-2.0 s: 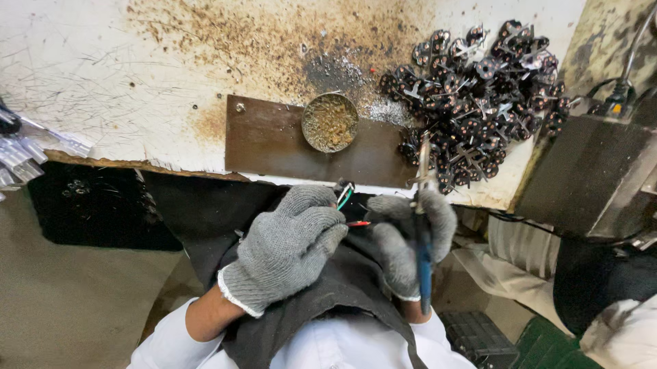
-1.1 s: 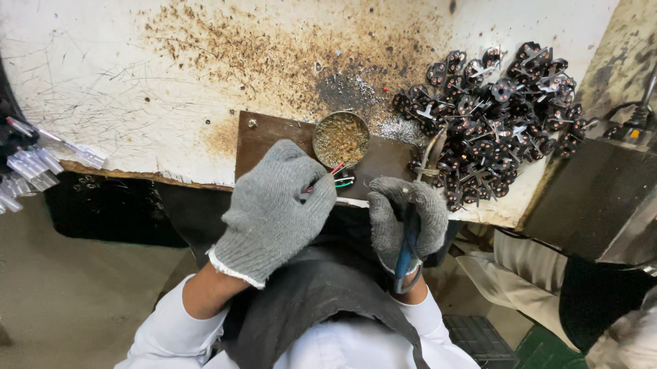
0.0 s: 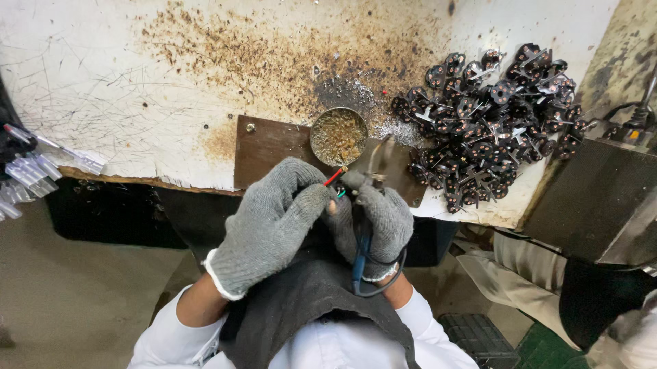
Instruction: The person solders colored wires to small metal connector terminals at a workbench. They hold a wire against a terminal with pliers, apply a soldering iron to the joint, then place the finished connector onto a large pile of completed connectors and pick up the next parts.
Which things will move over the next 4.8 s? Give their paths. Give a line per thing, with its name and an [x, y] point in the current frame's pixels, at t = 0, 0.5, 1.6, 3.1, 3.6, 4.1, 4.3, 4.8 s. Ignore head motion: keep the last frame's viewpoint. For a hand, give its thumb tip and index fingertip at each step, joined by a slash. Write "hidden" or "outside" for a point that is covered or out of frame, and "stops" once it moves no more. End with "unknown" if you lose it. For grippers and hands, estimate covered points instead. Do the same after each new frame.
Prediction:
blue-handled soldering iron: [366, 215] [371, 213] [404, 244] [408, 247] [412, 249] [410, 250] [405, 252] [421, 246]
left hand: [327, 195]/[329, 195] [330, 201]/[319, 193] [336, 202]/[319, 198] [333, 202]/[318, 198] [335, 203]/[319, 200] [339, 203]/[323, 197] [339, 204]/[322, 198] [335, 200]/[320, 198]
right hand: [331, 201]/[357, 196] [348, 188]/[356, 180] [369, 234]/[378, 204] [379, 241]/[382, 216] [382, 241]/[387, 217] [380, 244]/[383, 216] [377, 248]/[381, 221] [402, 248]/[402, 214]

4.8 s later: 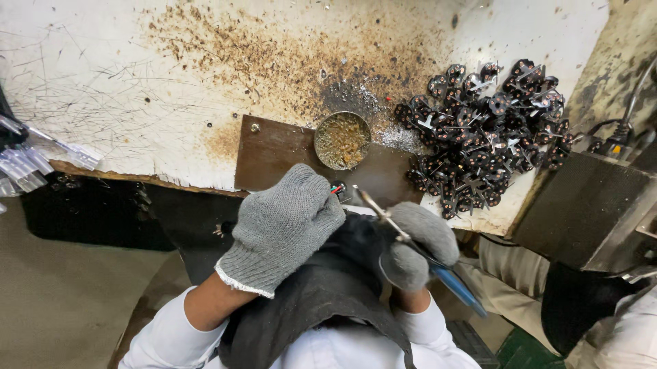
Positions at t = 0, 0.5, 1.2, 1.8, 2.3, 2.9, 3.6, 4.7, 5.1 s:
blue-handled soldering iron: [419, 251] [434, 237] [420, 223] [422, 221] [403, 214] [409, 213] [385, 213] [368, 222] [439, 272]
black cable with colored wires and connector: [334, 191] [332, 190] [292, 187] [289, 184] [288, 185] [289, 184] [304, 198] hidden hidden
round black connector: hidden hidden [392, 177] [388, 177] [371, 181] [376, 176] [362, 182] [352, 185] [350, 184]
left hand: [335, 204]/[320, 201] [336, 200]/[320, 202] [297, 196]/[284, 196] [297, 190]/[280, 191] [296, 189]/[279, 191] [296, 189]/[281, 189] [310, 202]/[297, 203] unknown
right hand: [402, 252]/[400, 219] [411, 252]/[456, 219] [397, 190]/[418, 179] [400, 188]/[419, 173] [376, 196]/[396, 179] [381, 182]/[415, 167] [357, 195]/[363, 184] [355, 201]/[366, 190] [410, 212]/[417, 207]

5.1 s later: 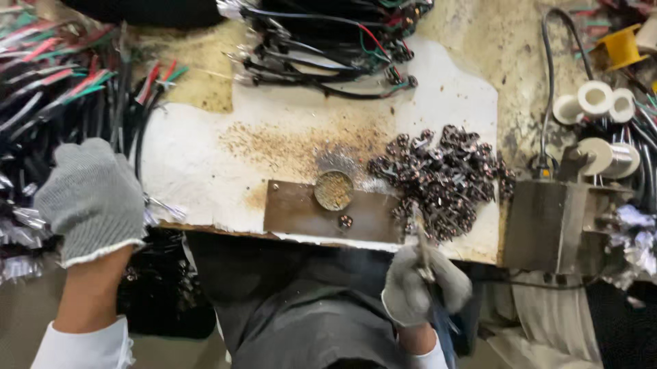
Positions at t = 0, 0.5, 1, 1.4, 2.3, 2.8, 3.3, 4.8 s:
blue-handled soldering iron: [430, 287] [368, 266] [392, 257] [392, 264] [398, 262] [405, 246] [388, 242] [401, 281]
black cable with colored wires: [121, 138] [339, 261] [347, 255] [338, 265] [349, 270] [331, 230] [307, 220] [335, 234]
left hand: [123, 163]/[106, 172] [331, 278]/[333, 263] [338, 264]/[337, 260] [338, 274]/[331, 263] [346, 273]/[344, 264] [333, 228]/[330, 226] [323, 207]/[316, 212] [338, 238]/[331, 231]
right hand: [395, 240]/[400, 235] [362, 264]/[370, 257] [361, 266]/[385, 236] [358, 272]/[382, 239] [357, 271]/[384, 233] [370, 242]/[398, 218] [358, 234]/[371, 218] [382, 272]/[384, 256]

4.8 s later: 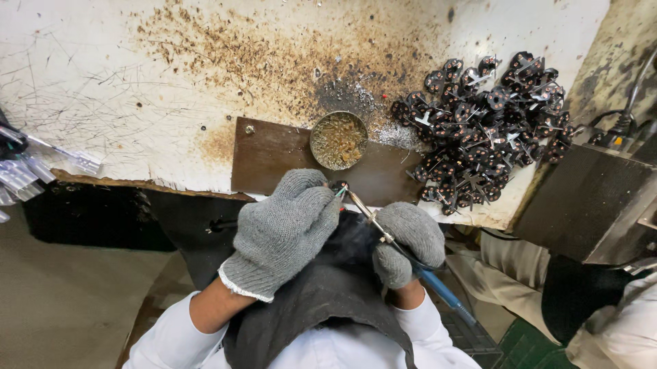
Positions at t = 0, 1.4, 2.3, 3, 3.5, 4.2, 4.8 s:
blue-handled soldering iron: [404, 253] [415, 252] [413, 251] [394, 260] [411, 250] [410, 247] [447, 233]
right hand: [383, 243]/[386, 218] [385, 243]/[385, 226] [388, 240]/[381, 228] [383, 237]/[370, 230] [410, 225]/[394, 219] [407, 224]/[392, 216] [439, 214]/[448, 206]

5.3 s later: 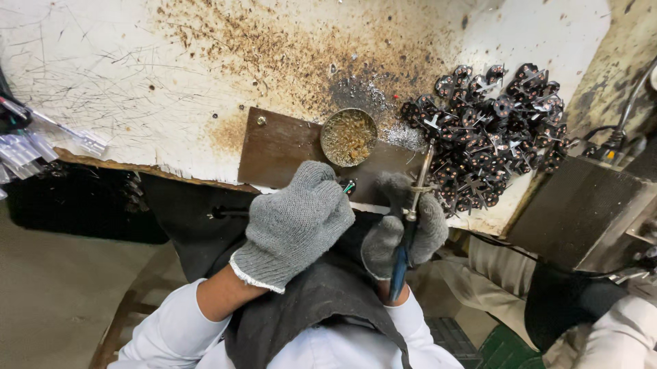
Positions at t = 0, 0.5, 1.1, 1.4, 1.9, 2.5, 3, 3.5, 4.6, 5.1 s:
blue-handled soldering iron: [410, 223] [410, 223] [422, 216] [422, 217] [431, 233] [418, 238] [408, 234] [391, 203] [366, 218] [357, 218]
round black connector: [349, 186] [348, 185] [349, 187] [328, 192] [338, 180] [332, 188] [355, 203] [346, 187] [346, 189] [337, 194]
black cable with colored wires: [344, 192] [344, 191] [343, 194] [319, 200] [327, 191] [324, 212] [350, 223] [316, 186] [321, 177] [325, 188]
left hand: [347, 203]/[334, 201] [345, 204]/[334, 201] [345, 203]/[332, 202] [327, 204]/[316, 205] [333, 194]/[320, 193] [330, 239]/[329, 223] [353, 236]/[351, 227] [337, 181]/[325, 179] [328, 175]/[320, 172] [321, 192]/[319, 190]
right hand: [395, 213]/[423, 195] [372, 239]/[397, 187] [415, 210]/[417, 164] [415, 195]/[411, 170] [424, 223]/[439, 201] [379, 230]/[404, 215] [361, 228]/[407, 203] [366, 182]/[382, 164] [327, 203]/[361, 193] [329, 207]/[346, 199]

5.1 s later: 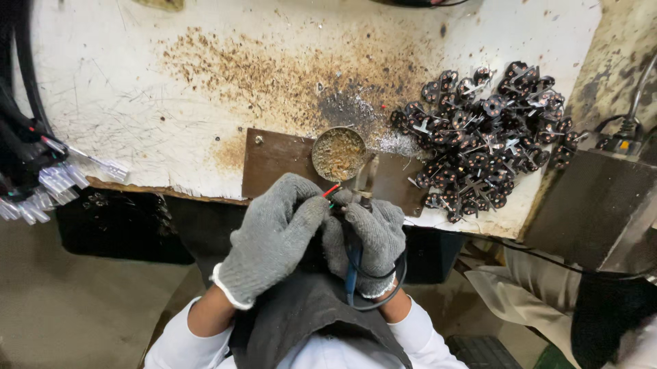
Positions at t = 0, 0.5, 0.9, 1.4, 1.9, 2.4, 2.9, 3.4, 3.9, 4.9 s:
blue-handled soldering iron: [357, 225] [368, 229] [387, 237] [403, 258] [397, 263] [407, 262] [391, 266] [404, 259] [423, 248] [404, 235]
black cable with colored wires: [324, 198] [318, 213] [319, 214] [320, 213] [319, 213] [320, 214] [320, 213] [320, 213] [319, 214] [326, 210]
left hand: [321, 202]/[320, 201] [332, 215]/[324, 203] [331, 215]/[322, 206] [332, 216]/[321, 204] [332, 219]/[318, 209] [332, 219]/[317, 209] [335, 216]/[317, 209] stops
right hand: [331, 217]/[344, 207] [339, 218]/[348, 209] [366, 225]/[377, 215] [371, 239]/[371, 230] [369, 241]/[370, 227] [381, 253]/[382, 234] [368, 257]/[370, 238] [371, 247]/[372, 231] [396, 240]/[391, 231] [392, 204]/[400, 204]

